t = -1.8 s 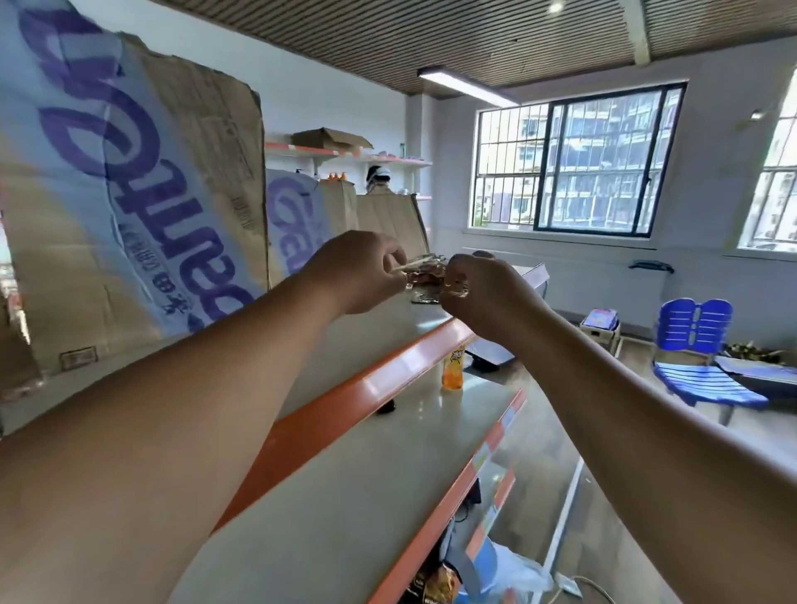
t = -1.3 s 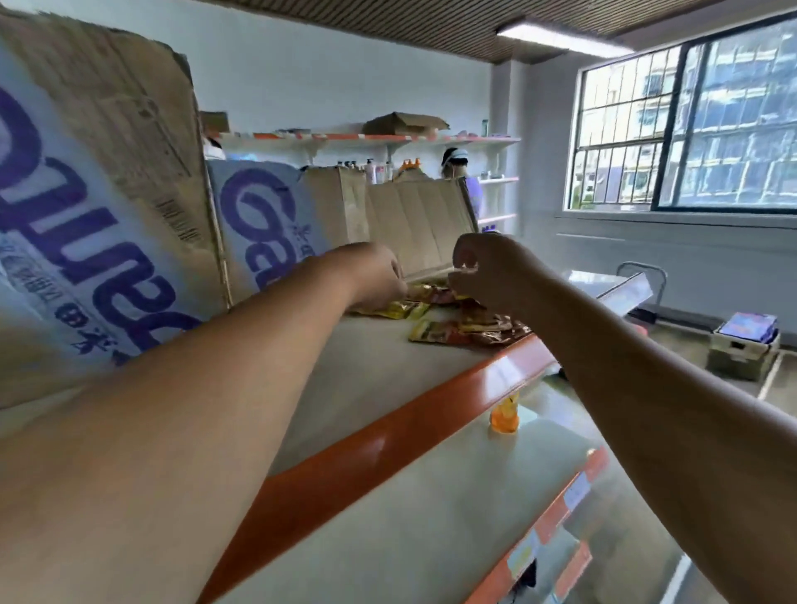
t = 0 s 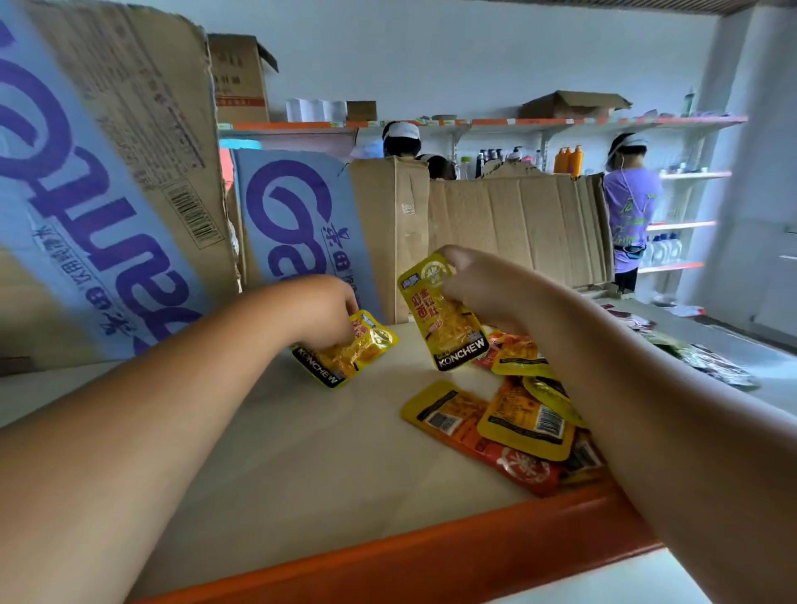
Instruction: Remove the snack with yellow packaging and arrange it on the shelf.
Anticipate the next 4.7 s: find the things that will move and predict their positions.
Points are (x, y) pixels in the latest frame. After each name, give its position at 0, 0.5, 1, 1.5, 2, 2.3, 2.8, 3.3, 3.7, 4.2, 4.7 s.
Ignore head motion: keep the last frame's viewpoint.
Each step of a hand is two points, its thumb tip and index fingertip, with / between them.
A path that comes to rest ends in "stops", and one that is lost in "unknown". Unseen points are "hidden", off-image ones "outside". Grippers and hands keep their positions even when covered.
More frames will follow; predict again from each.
yellow snack packet: (346, 347) (341, 361) (334, 360) (222, 328) outside hidden outside outside outside outside outside
yellow snack packet: (442, 311) (449, 350) (442, 356) (335, 333) outside outside outside outside outside outside outside
left hand: (346, 330)/(356, 322) (377, 367)/(362, 339) (372, 366)/(357, 343) (245, 349)/(254, 309) outside outside outside outside outside outside outside
right hand: (447, 293)/(424, 278) (416, 360)/(415, 323) (408, 361)/(412, 338) (308, 327)/(325, 302) outside outside outside outside outside outside outside

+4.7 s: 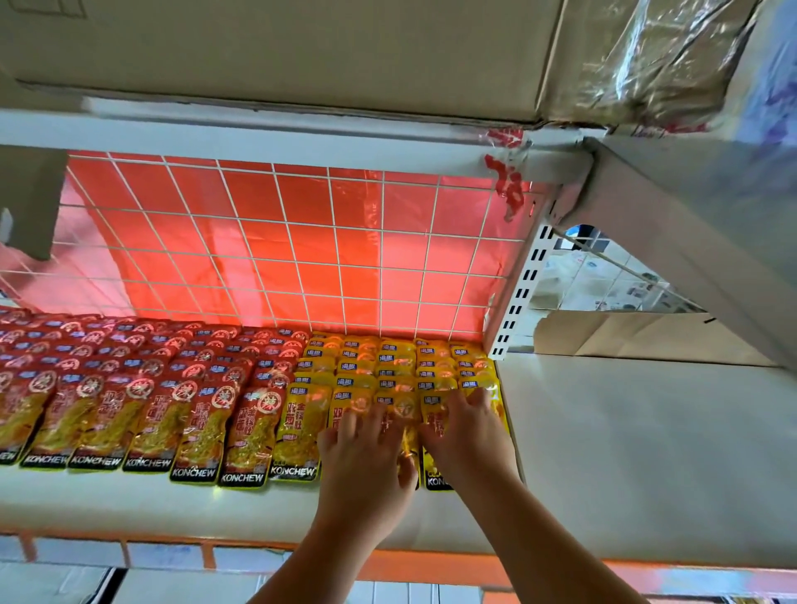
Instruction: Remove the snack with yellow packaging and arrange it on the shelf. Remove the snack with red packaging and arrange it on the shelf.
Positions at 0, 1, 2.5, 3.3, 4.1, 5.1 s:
yellow snack packet: (436, 442) (458, 419) stops
left hand: (405, 465)/(400, 431) (400, 368)/(393, 323) unknown
right hand: (416, 418)/(445, 393) (405, 325)/(426, 314) unknown

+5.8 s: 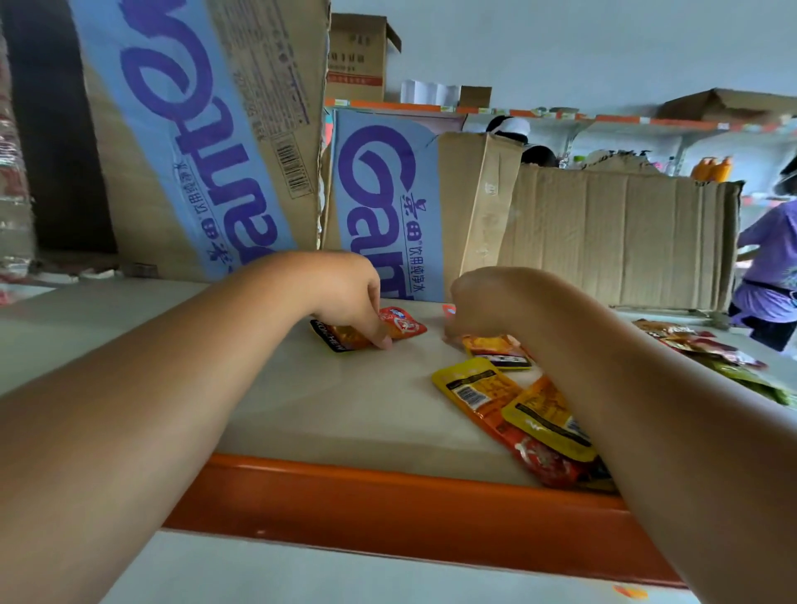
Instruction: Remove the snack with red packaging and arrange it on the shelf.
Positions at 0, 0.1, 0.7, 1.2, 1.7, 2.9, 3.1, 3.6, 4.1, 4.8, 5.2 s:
red snack packet: (370, 329) (369, 329) (351, 304) (213, 230) hidden outside outside outside outside outside outside
red snack packet: (488, 341) (489, 342) (473, 307) (392, 237) outside outside outside outside outside outside outside
left hand: (397, 347)/(375, 321) (395, 345)/(375, 320) (368, 314)/(364, 292) (264, 271)/(266, 238) outside outside outside outside outside outside outside
right hand: (440, 335)/(458, 313) (445, 339)/(458, 315) (443, 312)/(452, 288) (373, 248)/(382, 215) outside outside outside outside outside outside outside

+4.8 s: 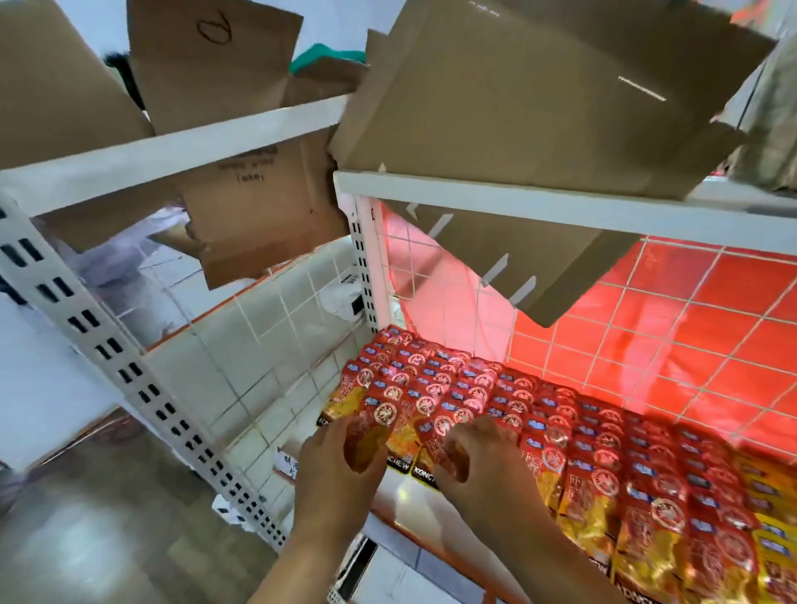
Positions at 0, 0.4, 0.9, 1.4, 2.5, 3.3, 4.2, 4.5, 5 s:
red snack packet: (371, 427) (334, 395) (319, 392) (317, 393) (306, 374) (300, 432) hidden hidden hidden
red snack packet: (448, 451) (410, 437) (372, 425) (360, 425) (364, 424) (364, 424) hidden hidden hidden
left hand: (385, 444)/(361, 415) (354, 413)/(340, 395) (356, 416)/(334, 392) (346, 413)/(334, 391) (367, 409)/(353, 374) (647, 596)/(620, 485) unknown
right hand: (431, 466)/(446, 456) (392, 443)/(409, 433) (357, 423)/(376, 426) (347, 409)/(371, 414) (372, 408)/(395, 403) outside/(788, 599) unknown

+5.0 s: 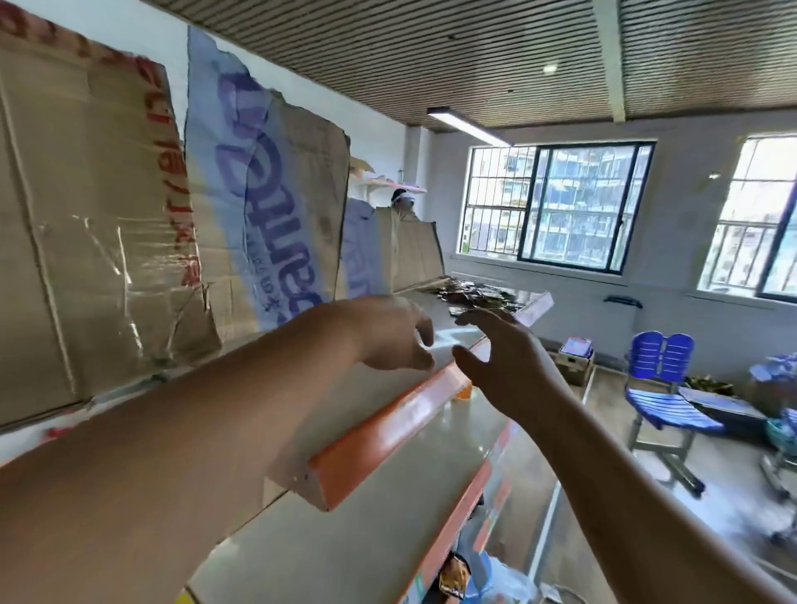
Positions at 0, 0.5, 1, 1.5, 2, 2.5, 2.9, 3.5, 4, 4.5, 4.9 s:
red snack packet: hidden hidden hidden (474, 312) (474, 315) (479, 319) (436, 310) (421, 320) (421, 318) (420, 311) (443, 275)
red snack packet: hidden hidden hidden hidden (483, 289) (474, 297) (481, 300) (450, 309) (445, 309) (442, 294) (442, 276)
left hand: (435, 358)/(433, 341) (443, 337)/(443, 324) (469, 307)/(466, 301) (487, 303)/(474, 298) (487, 317)/(471, 308) (495, 321)/(475, 310) (442, 304)/(432, 310) (444, 320)/(417, 312) (439, 322)/(421, 310) (434, 312)/(420, 300) (451, 285)/(445, 269)
right hand: (456, 354)/(457, 324) (445, 338)/(444, 319) (489, 302)/(488, 289) (485, 278)/(483, 271) (482, 291)/(469, 286) (470, 301)/(465, 302) (468, 284)/(474, 289) (443, 302)/(447, 299) (439, 313)/(431, 301) (437, 298)/(438, 287) (439, 281)/(443, 274)

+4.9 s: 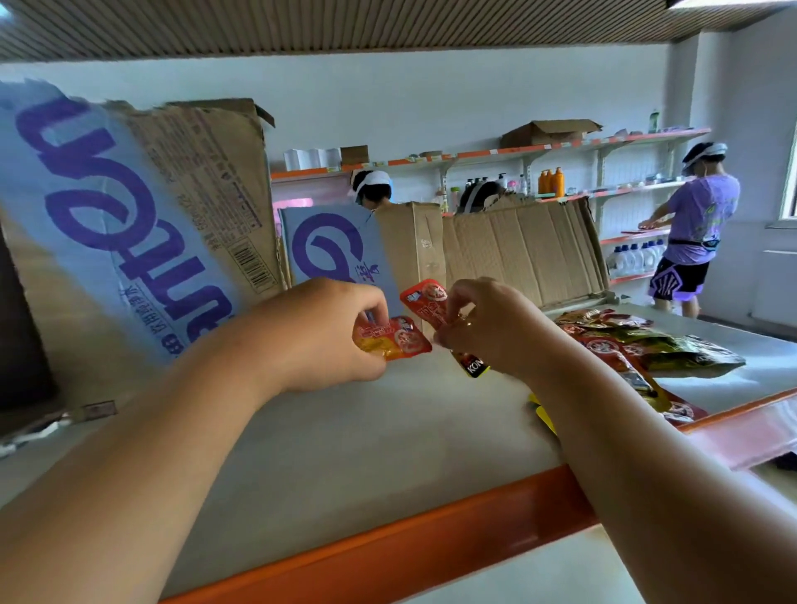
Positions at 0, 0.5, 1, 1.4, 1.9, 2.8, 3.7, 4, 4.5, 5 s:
red snack packet: (382, 340) (286, 357) (88, 461) hidden hidden hidden outside outside outside outside
red snack packet: (445, 326) (392, 327) (249, 392) outside hidden outside outside outside outside outside
left hand: (391, 363)/(391, 326) (298, 392)/(283, 340) (85, 526)/(75, 433) unknown
right hand: (436, 337)/(449, 322) (385, 351)/(395, 324) (206, 456)/(264, 390) unknown

